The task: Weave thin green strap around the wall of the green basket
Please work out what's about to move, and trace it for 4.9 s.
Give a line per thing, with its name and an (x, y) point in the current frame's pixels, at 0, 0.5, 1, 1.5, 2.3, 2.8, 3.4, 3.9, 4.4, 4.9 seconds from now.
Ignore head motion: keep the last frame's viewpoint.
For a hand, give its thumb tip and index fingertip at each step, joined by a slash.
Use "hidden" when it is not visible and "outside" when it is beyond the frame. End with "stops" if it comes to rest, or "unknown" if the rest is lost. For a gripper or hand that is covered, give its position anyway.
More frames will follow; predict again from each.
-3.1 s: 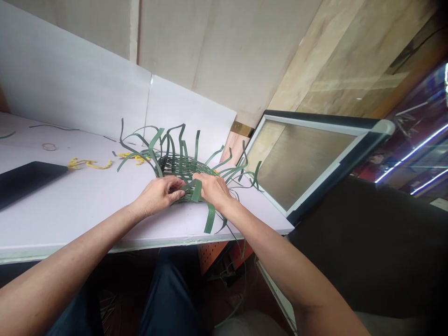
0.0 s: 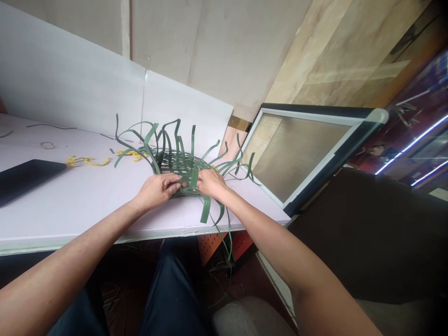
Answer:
thin green strap: (229, 229) (230, 234) (233, 237) (240, 236) (228, 220) (234, 214) (231, 213) (230, 211) (255, 312) (231, 230)
left hand: (181, 184)/(182, 187) (182, 182)/(171, 190) (182, 182)/(173, 190) (181, 182)/(173, 190) (181, 183)/(174, 191) (183, 183)/(183, 187) (182, 183)/(176, 189) stops
right hand: (198, 183)/(197, 186) (195, 193)/(197, 192) (204, 187)/(196, 191) (202, 189)/(201, 194) (196, 210)/(195, 212) (209, 205)/(205, 203) (196, 200)/(194, 201) (189, 195)/(190, 195) (195, 203)/(191, 204) (216, 183)/(215, 185)

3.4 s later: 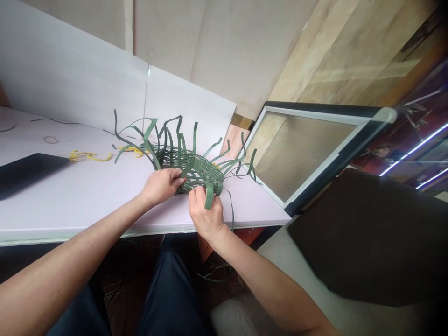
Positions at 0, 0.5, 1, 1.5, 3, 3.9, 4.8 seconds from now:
thin green strap: (232, 211) (231, 209) (254, 308) (231, 227) (243, 222) (221, 217) hidden
right hand: (197, 197)/(194, 197) (189, 192)/(191, 192) (196, 199)/(191, 200) (217, 180)/(216, 182) (196, 190)/(197, 189) (193, 193)/(190, 193) unknown

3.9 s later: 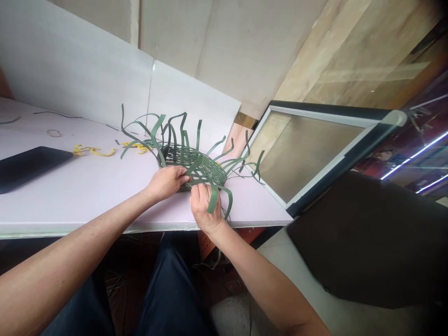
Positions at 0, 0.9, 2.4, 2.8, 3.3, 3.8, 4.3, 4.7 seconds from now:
thin green strap: (224, 217) hidden (245, 227) (267, 226) (185, 202) (205, 197) (239, 218) (241, 212)

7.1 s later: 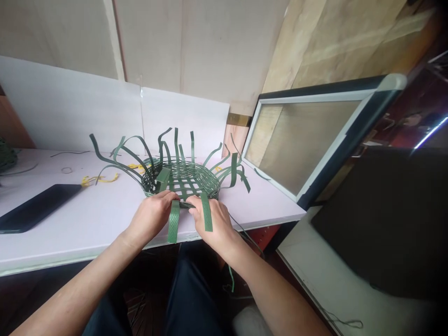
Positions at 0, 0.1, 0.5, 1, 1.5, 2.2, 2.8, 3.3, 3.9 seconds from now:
thin green strap: (245, 233) (248, 240) (181, 202) (343, 242) (247, 204) (211, 209) (251, 215) (248, 222) (245, 235)
right hand: (194, 210)/(185, 204) (200, 213)/(191, 207) (198, 204)/(192, 206) (201, 196)/(194, 204) (212, 210)/(204, 205) (228, 218)/(223, 221) (200, 202)/(199, 205) (201, 203)/(197, 202) (184, 205)/(182, 205)

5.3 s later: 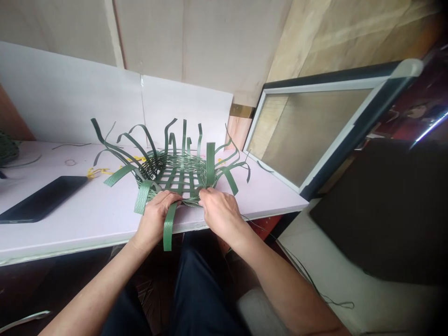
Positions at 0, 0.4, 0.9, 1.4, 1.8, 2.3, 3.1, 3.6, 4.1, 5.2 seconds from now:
thin green strap: (280, 245) (293, 226) (279, 230) (277, 229) (265, 222) (255, 219) (246, 212) (203, 197) (278, 226) (249, 229)
left hand: (178, 204)/(183, 202) (179, 202)/(183, 200) (178, 201)/(183, 200) (177, 202)/(184, 200) (187, 202)/(185, 203) (184, 200)/(183, 203) (185, 196)/(184, 200) (180, 197)/(184, 201) (182, 196)/(181, 205) (187, 197)/(181, 205)
right hand: (205, 202)/(202, 203) (205, 191)/(204, 194) (199, 212)/(194, 205) (207, 207)/(200, 212) (200, 191)/(205, 196) (201, 203)/(199, 198) (203, 215)/(201, 204) (224, 202)/(215, 205) (198, 156)/(200, 168) (198, 206)/(199, 194)

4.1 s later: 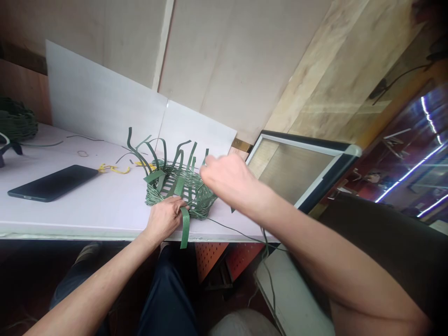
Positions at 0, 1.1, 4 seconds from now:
thin green strap: (265, 238) (238, 245) hidden
left hand: (186, 205)/(182, 214) (190, 207)/(182, 213) (85, 185)/(70, 166)
right hand: (215, 176)/(213, 185) (197, 217)/(200, 207) (203, 217)/(201, 213)

